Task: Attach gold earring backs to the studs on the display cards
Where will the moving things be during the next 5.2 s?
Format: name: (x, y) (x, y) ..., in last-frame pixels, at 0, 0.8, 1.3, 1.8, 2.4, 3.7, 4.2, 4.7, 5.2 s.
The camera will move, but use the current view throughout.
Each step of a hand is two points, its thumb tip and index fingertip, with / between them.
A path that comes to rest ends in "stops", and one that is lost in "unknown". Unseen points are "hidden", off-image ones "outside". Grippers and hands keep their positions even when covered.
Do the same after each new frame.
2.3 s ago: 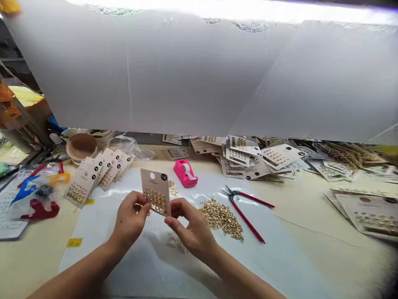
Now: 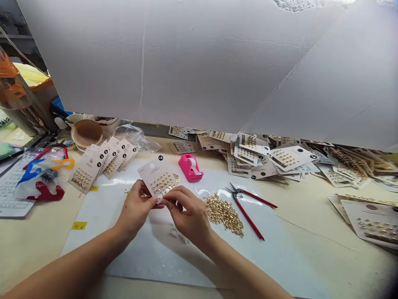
white display card with gold earrings: (158, 178) (165, 180) (167, 184) (176, 188) (185, 206) (147, 208) stops
left hand: (162, 195)/(155, 185) (164, 200)/(162, 192) (163, 201)/(162, 194) (166, 199)/(163, 192) (172, 204)/(169, 198) (156, 194)/(166, 199) (161, 201)/(172, 205) (159, 196)/(169, 203) (158, 197)/(170, 203)
right hand: (167, 199)/(163, 202) (167, 200)/(167, 209) (164, 203)/(176, 211) (172, 195)/(170, 195) (166, 209)/(172, 214) (250, 199)/(250, 193) (215, 197)/(208, 199) (206, 194)/(201, 197) (196, 199)/(191, 202)

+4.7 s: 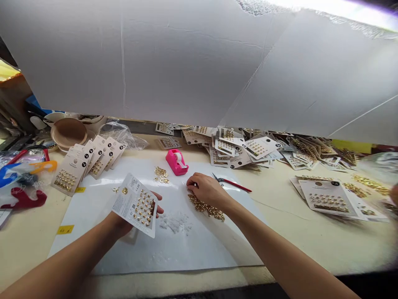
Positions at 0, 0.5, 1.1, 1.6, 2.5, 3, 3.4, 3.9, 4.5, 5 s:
white display card with gold earrings: (136, 205) (136, 205) (136, 204) (134, 202) (131, 197) (131, 196) (131, 196) (131, 197) (130, 197) (133, 199)
red-handled pliers: (228, 185) (228, 185) (227, 191) (236, 188) (193, 212) (192, 211) (193, 212) (192, 212) (193, 212) (183, 216)
left hand: (146, 192)/(156, 197) (145, 192)/(158, 197) (147, 194)/(158, 196) (145, 190)/(157, 196) (141, 188)/(148, 188) (142, 189)/(148, 187) (143, 188)/(148, 188) (143, 188)/(150, 189) (142, 187)/(149, 189) (144, 190)/(154, 196)
right hand: (191, 186)/(187, 189) (182, 191)/(178, 195) (223, 192)/(227, 185) (233, 197)/(227, 185) (190, 219)/(198, 205) (188, 217)/(196, 208) (189, 218)/(197, 207) (189, 217)/(196, 208) (189, 217)/(197, 207) (180, 227)/(178, 203)

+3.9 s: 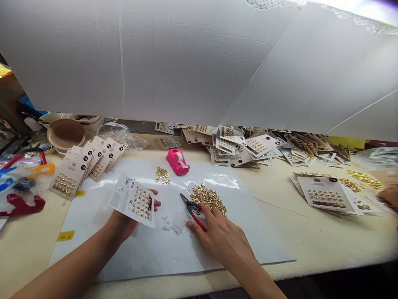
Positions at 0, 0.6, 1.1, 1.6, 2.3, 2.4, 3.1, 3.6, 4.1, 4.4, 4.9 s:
white display card with gold earrings: (133, 201) (133, 201) (136, 203) (137, 203) (139, 201) (139, 201) (136, 196) (135, 194) (139, 198) (140, 200) (142, 207)
red-handled pliers: (196, 213) (196, 213) (187, 219) (177, 217) (173, 216) (174, 216) (228, 182) (233, 191) stops
left hand: (145, 192)/(152, 192) (145, 191)/(152, 192) (147, 193)/(157, 198) (149, 195)/(159, 200) (155, 197)/(156, 205) (155, 198)/(157, 204) (150, 197)/(159, 199) (150, 196)/(157, 196) (154, 198)/(162, 201) (155, 201)/(162, 204) (164, 205)/(162, 209)
right hand: (192, 218)/(198, 208) (192, 219)/(199, 208) (184, 230)/(181, 205) (174, 229)/(174, 203) (171, 228)/(168, 203) (172, 229)/(168, 204) (225, 186)/(229, 180) (201, 222)/(196, 227) (202, 215)/(203, 218) (174, 201)/(169, 201) (161, 202)/(161, 203)

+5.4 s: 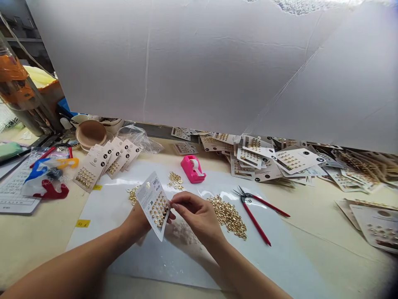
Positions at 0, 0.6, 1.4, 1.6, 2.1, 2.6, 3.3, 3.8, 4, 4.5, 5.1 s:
white display card with gold earrings: (154, 205) (154, 206) (154, 208) (156, 209) (162, 208) (158, 208) (167, 219) (177, 198) (186, 196) (185, 199) (158, 200)
left hand: (176, 205)/(171, 212) (177, 208)/(171, 216) (177, 210)/(167, 218) (176, 212)/(169, 215) (175, 213)/(173, 211) (176, 212)/(171, 218) (165, 215)/(168, 218) (159, 202)/(159, 205) (160, 199)/(157, 202) (162, 197)/(162, 190) (154, 225)/(171, 203)
right hand: (172, 203)/(173, 205) (171, 206)/(170, 207) (171, 208)/(170, 210) (171, 209)/(169, 210) (171, 208)/(168, 209) (171, 208)/(170, 208) (176, 213)/(174, 217) (205, 197)/(187, 197) (208, 197)/(197, 207) (203, 192)/(196, 200) (192, 201)/(183, 197)

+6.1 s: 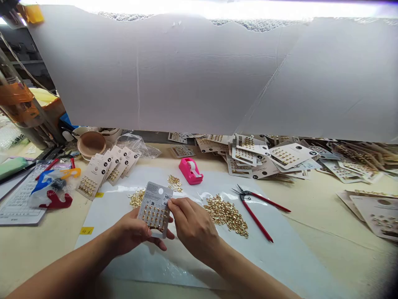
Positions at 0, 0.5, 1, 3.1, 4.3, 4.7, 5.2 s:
white display card with gold earrings: (155, 210) (154, 213) (158, 221) (91, 166) (91, 174) stops
white display card with gold earrings: hidden hidden hidden hidden (224, 207) (162, 183) (142, 169)
left hand: (148, 238)/(167, 213) (154, 237)/(168, 219) (162, 243)/(174, 232) (105, 171)/(83, 154) (197, 216)/(193, 208) (167, 192)/(165, 184) (149, 178)/(142, 166)
right hand: (177, 212)/(165, 205) (173, 204)/(168, 205) (178, 201)/(173, 204) (359, 231)/(353, 227) (242, 188)/(242, 192) (209, 199)/(206, 199) (190, 199)/(182, 202)

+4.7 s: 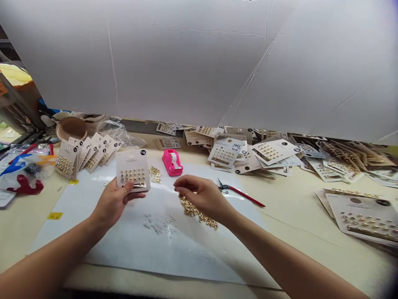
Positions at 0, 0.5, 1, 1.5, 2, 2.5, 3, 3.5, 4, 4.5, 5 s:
white display card with gold earrings: (133, 171) (110, 156) (108, 159) (119, 165) (130, 177) (130, 178) (131, 178) (132, 178) (134, 177) (136, 178) (141, 187)
left hand: (135, 180)/(137, 173) (115, 165)/(112, 153) (114, 167)/(110, 160) (125, 176)/(124, 168) (135, 189)/(132, 177) (137, 188)/(134, 177) (138, 188)/(136, 177) (139, 193)/(138, 178) (140, 192)/(139, 181) (138, 195)/(138, 180) (136, 205)/(140, 184)
right hand: (177, 189)/(174, 189) (163, 189)/(156, 192) (137, 190)/(133, 190) (148, 190)/(141, 191) (147, 189)/(142, 184) (147, 191)/(143, 192) (149, 190)/(146, 188) (151, 189)/(147, 190) (150, 191)/(150, 196) (152, 186)/(156, 193) (142, 209)/(138, 206)

